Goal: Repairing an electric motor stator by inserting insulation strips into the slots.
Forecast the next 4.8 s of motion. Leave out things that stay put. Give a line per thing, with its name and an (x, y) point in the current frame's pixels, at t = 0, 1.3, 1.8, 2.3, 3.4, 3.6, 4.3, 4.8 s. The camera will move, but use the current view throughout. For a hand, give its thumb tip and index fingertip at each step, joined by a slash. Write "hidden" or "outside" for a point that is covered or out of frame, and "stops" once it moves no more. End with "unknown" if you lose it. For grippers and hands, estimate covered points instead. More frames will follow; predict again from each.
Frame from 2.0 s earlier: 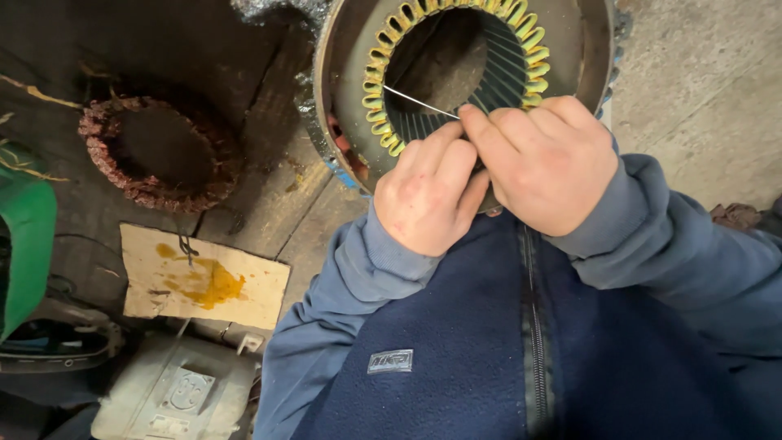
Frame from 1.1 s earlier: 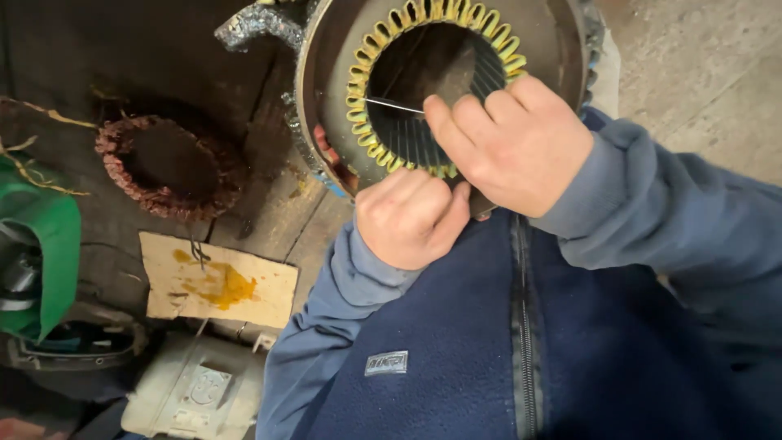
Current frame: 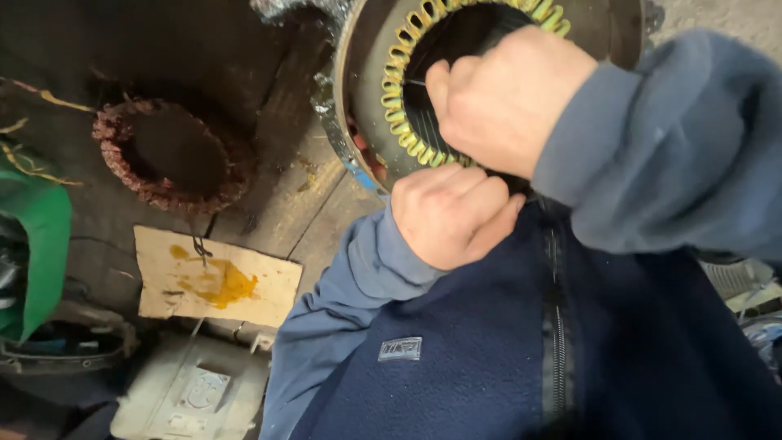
knife with dark handle: (418, 83) (587, 224) (593, 211) (579, 153) (513, 104) (513, 107) (461, 80) (450, 76)
left hand: (521, 201)/(486, 211) (518, 194)/(518, 173) (522, 192)/(524, 176) (515, 153)/(508, 139) (523, 140)/(494, 76) (523, 144)/(491, 79) (482, 170)/(478, 146) (501, 169)/(491, 173)

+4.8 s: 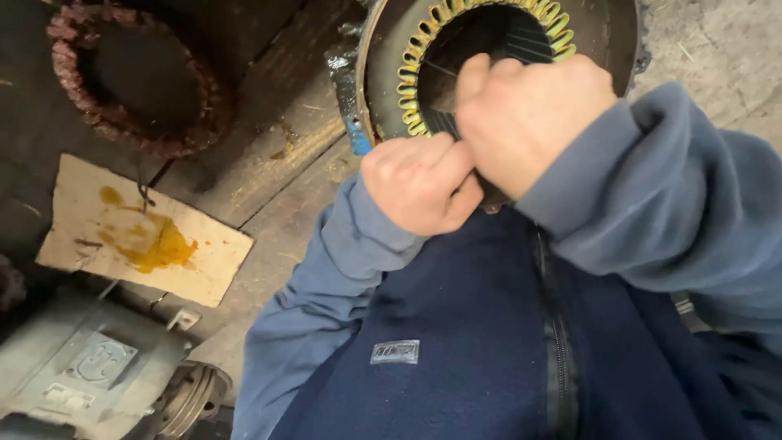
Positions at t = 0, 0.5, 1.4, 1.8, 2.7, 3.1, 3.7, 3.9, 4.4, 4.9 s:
knife with dark handle: (446, 71) hidden hidden hidden hidden hidden (657, 140) (645, 161) (637, 167) (645, 155)
left hand: (470, 166)/(461, 166) (480, 175)/(458, 169) (471, 156)/(467, 130) (483, 152)/(473, 84) (446, 166)/(463, 151) (444, 169)/(462, 159) (448, 162)/(464, 150) (445, 122)/(451, 107) (478, 74)/(470, 65) (452, 122)/(444, 114)
right hand: (490, 115)/(500, 82) (465, 126)/(471, 120) (475, 134)/(479, 124) (506, 132)/(502, 88) unknown

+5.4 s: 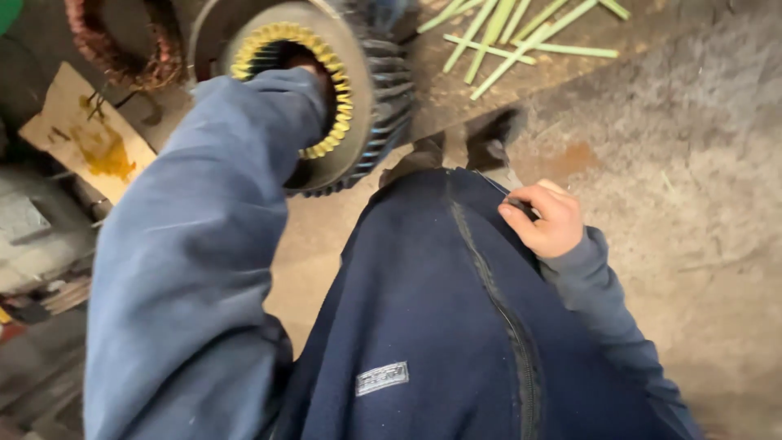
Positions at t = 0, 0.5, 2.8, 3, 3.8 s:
knife with dark handle: (507, 196) (308, 63) outside stops
pliers with red and blue handles: hidden hidden hidden outside (182, 19)
left hand: (335, 136)/(334, 130) (327, 118)/(328, 112) (367, 142)/(370, 136) (371, 124)/(374, 119) (378, 119)/(381, 114)
right hand: (502, 207)/(508, 198) (349, 70)/(327, 46) unknown

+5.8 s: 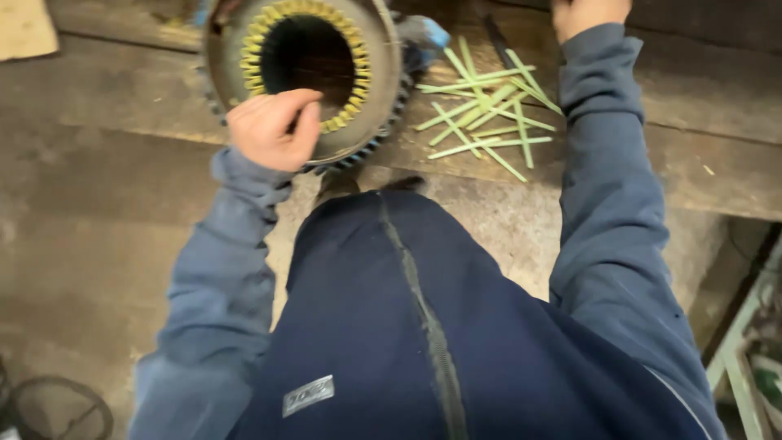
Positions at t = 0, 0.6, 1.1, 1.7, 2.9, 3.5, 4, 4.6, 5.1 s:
knife with dark handle: (495, 37) (410, 53) (338, 67) (332, 64) (331, 67) (327, 38) (326, 68) (324, 106) (323, 99)
left hand: (313, 103)/(314, 96) (339, 137)/(344, 126) (313, 114)/(353, 35) (313, 116)/(341, 41) (309, 115)/(342, 53) (296, 106)/(328, 71) (272, 122)/(291, 111) (307, 132)/(332, 95) (314, 121)/(324, 94)

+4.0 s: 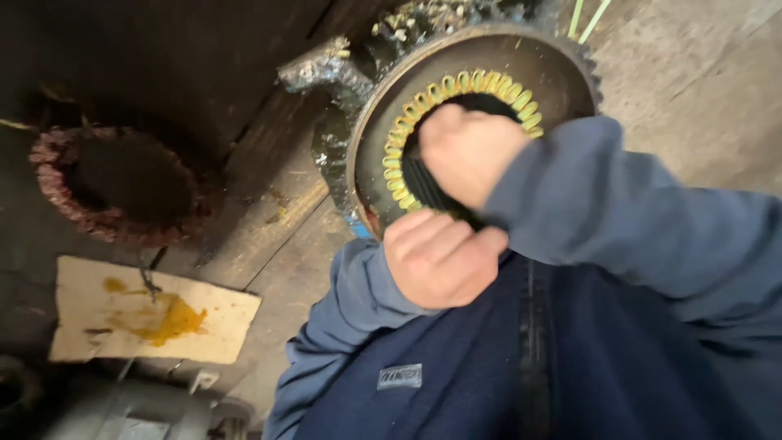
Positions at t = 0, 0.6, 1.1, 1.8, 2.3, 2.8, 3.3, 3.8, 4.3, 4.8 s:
knife with dark handle: (460, 156) (493, 184) (494, 188) (480, 168) (533, 226) (422, 272) (429, 285) (474, 256) (490, 254) (494, 246)
pliers with red and blue handles: hidden hidden hidden hidden hidden outside outside (481, 103) (449, 91) (528, 50)
left hand: (493, 256)/(506, 243) (493, 206)/(481, 161) (494, 198)/(481, 174) (481, 216)/(515, 172) (495, 214)/(492, 198) (462, 246)/(448, 215) (454, 256)/(454, 223) (502, 229)/(492, 213) (521, 227)/(506, 211) (527, 218)/(511, 204)
right hand: (453, 161)/(452, 147) (508, 216)/(497, 173) (516, 218)/(500, 171) (521, 198)/(503, 157) (673, 164)/(668, 124) outside unknown

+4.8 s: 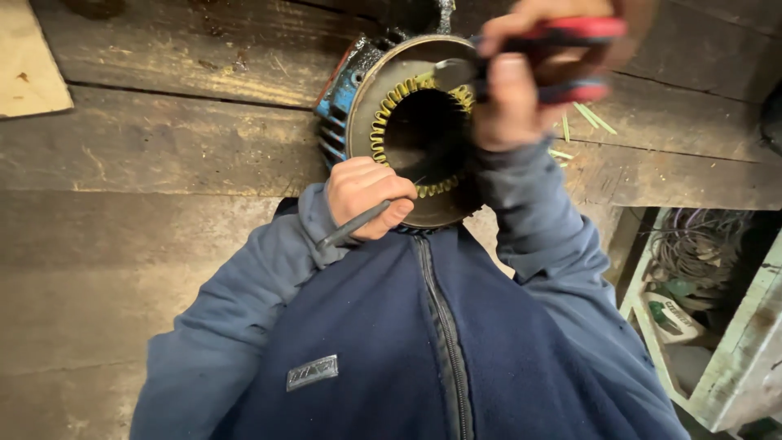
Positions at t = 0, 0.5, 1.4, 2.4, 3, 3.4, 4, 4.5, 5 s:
knife with dark handle: (373, 213) (340, 214) (415, 171) (382, 142) (379, 139) (377, 140) (368, 142) stops
pliers with red and blue handles: (513, 67) (717, 78) (660, 119) hidden hidden hidden hidden hidden hidden
pale green insulation strip: (428, 83) (586, 93) (544, 125) hidden hidden hidden hidden hidden hidden
left hand: (414, 203)/(406, 195) (391, 189)/(389, 186) (406, 156)/(397, 154) (374, 160)/(390, 117) (373, 157)/(387, 113) (370, 159)/(385, 114) (360, 166)/(381, 110) (352, 170)/(380, 106) (350, 170)/(382, 101)
right hand: (504, 51)/outside (771, 72)/outside (468, 225)/(483, 168) (384, 197)/(399, 162) (379, 195)/(396, 159) (376, 192)/(391, 159) (370, 184)/(387, 150) stops

